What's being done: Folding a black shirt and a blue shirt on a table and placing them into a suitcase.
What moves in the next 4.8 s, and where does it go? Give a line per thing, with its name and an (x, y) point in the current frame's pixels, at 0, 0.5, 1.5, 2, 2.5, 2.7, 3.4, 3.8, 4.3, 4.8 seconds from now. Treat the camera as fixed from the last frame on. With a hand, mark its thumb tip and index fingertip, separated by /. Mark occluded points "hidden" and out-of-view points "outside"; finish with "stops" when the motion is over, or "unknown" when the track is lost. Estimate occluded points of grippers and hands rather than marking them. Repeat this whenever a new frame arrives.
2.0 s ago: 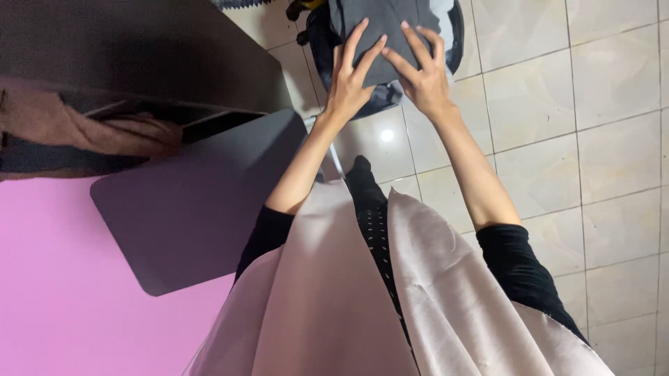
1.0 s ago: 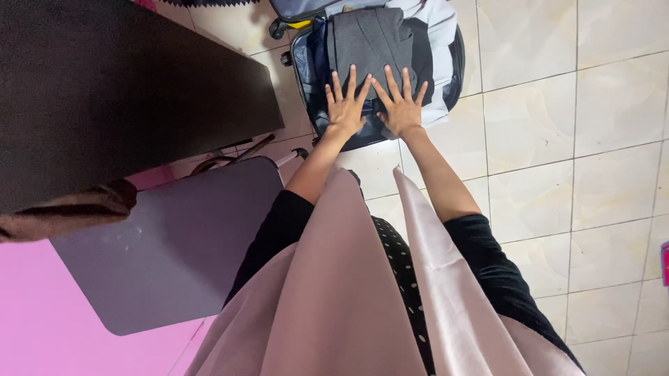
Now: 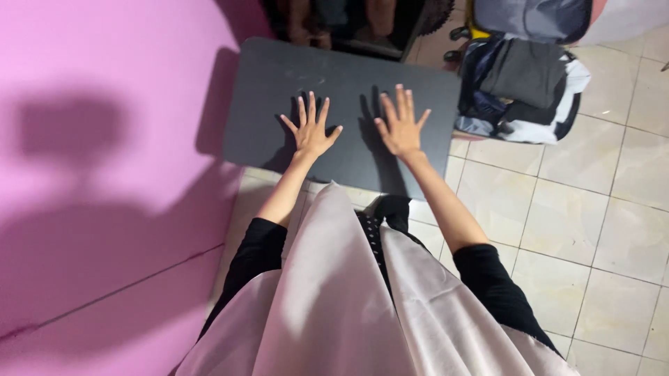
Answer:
left hand: (342, 129)/(329, 96) (335, 134)/(324, 105) (325, 132)/(318, 104) (330, 116)/(323, 81) outside outside outside outside outside outside
right hand: (381, 117)/(392, 91) (357, 120)/(359, 100) (351, 119)/(353, 99) (352, 106)/(350, 84) outside outside outside outside outside outside

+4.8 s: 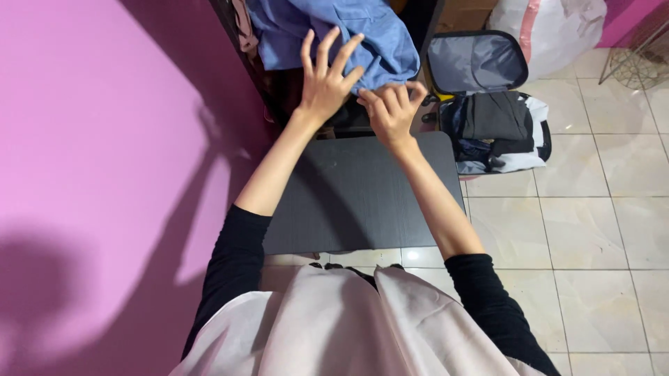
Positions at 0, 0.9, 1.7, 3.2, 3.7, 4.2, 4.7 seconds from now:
blue embroidered shirt: (340, 37) (325, 120) (336, 144) (328, 178) (320, 184) (333, 167) (361, 175)
left hand: (358, 73)/(358, 67) (311, 179)/(320, 175) (337, 192)/(344, 187) (342, 247)/(345, 235) (346, 242)/(342, 228) (308, 175)/(310, 172) (312, 169)/(315, 164)
right hand: (360, 98)/(366, 89) (369, 195)/(375, 188) (372, 201)/(362, 197) (372, 239)/(377, 224) (368, 231)/(375, 215) (407, 183)/(406, 179) (457, 155)/(467, 161)

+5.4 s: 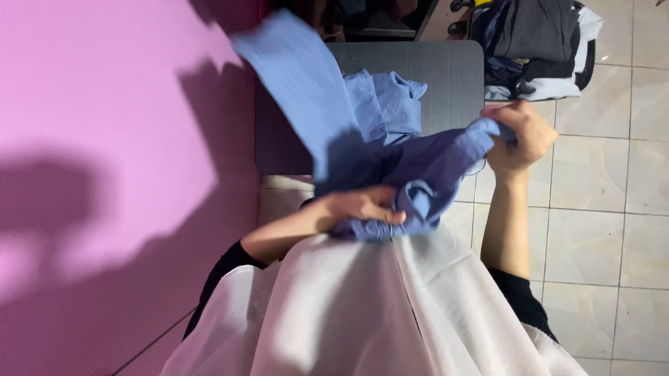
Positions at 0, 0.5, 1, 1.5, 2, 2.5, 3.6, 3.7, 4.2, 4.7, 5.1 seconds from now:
blue embroidered shirt: (371, 151) (379, 91) (358, 93) (358, 93) (358, 93) (358, 93) (352, 98) (346, 104) (345, 126) (344, 133) (354, 141)
left hand: (400, 219)/(407, 219) (365, 49)/(358, 28) (364, 125)/(363, 103) unknown
right hand: (491, 114)/(500, 112) (438, 58)/(448, 25) (370, 126)/(374, 102) (369, 126)/(375, 104) (369, 127)/(374, 104) (369, 127)/(375, 105) (377, 136)/(381, 113) (382, 137)/(388, 114) (405, 141)/(412, 126) (397, 150)/(400, 130) (429, 138)/(418, 126)

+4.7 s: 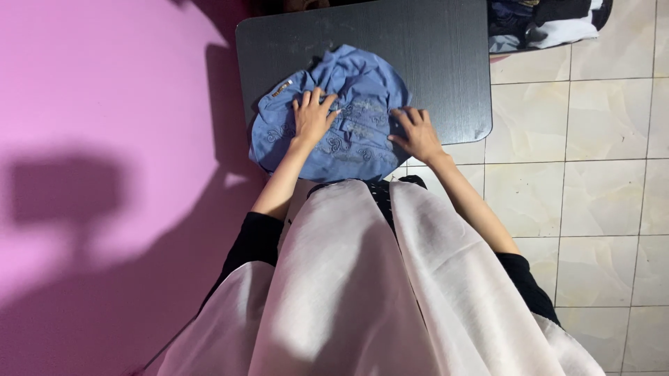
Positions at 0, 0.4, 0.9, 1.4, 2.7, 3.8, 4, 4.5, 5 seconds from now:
blue embroidered shirt: (334, 118) (346, 127) (396, 18) (380, 62) (381, 52) (378, 56) (395, 54) stops
left hand: (338, 114)/(334, 95) (328, 111)/(327, 97) (307, 3)/(312, 2) (313, 113)/(312, 99) (335, 107)/(310, 88) (350, 85)/(330, 63) (355, 86)/(333, 54) (353, 93)/(331, 63) (354, 105)/(334, 64)
right hand: (394, 132)/(394, 109) (427, 115)/(414, 103) (492, 23)/(489, 15) (402, 138)/(403, 126) (423, 107)/(430, 83) (413, 70)/(415, 45) (409, 73)/(410, 51) (426, 72)/(441, 45) (490, 111)/(514, 93)

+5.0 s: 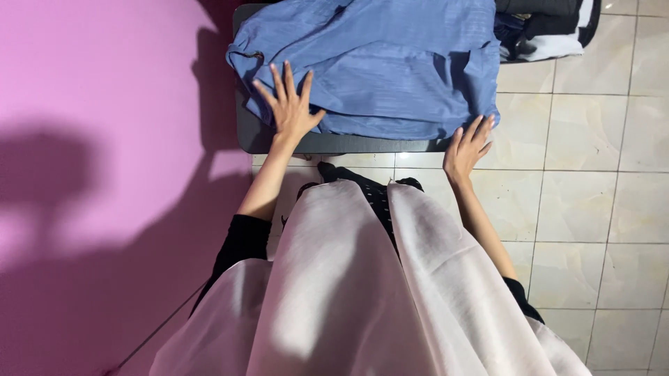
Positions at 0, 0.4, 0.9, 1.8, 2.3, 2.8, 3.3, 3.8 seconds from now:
blue embroidered shirt: (371, 66) (371, 66) (371, 66) (373, 64) (374, 67) (374, 63) (373, 86) (371, 65)
left hand: (327, 112)/(307, 69) (341, 87)/(321, 51) (313, 98)/(294, 72) (363, 84)/(344, 60) (361, 91)/(361, 76) (357, 91)/(369, 81) (328, 146)/(332, 142) (350, 102)/(344, 62)
right hand: (461, 126)/(484, 110) (446, 92)/(465, 68) (502, 113)/(518, 98) (424, 68)/(440, 43) (442, 82)/(453, 77) (430, 86)/(440, 87) (441, 149)/(460, 146) (402, 103)/(410, 75)

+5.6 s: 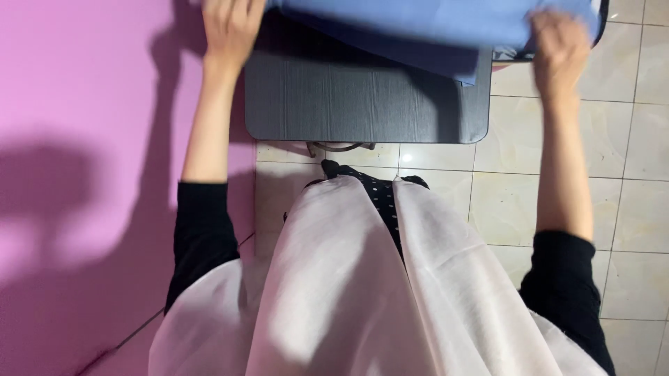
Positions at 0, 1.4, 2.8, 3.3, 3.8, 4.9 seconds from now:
blue embroidered shirt: (418, 23) (368, 79) (372, 92) (376, 94) (369, 101) (365, 101)
left hand: (255, 24)/(258, 18) (324, 91)/(303, 60) (315, 105)/(314, 92) (312, 79)/(303, 56) (298, 66)/(292, 53) (300, 63)/(287, 40)
right hand: (544, 41)/(531, 26) (425, 82)/(431, 56) (461, 100)/(465, 107) (398, 58)/(396, 35) (411, 55)/(403, 27) (415, 121)/(410, 115)

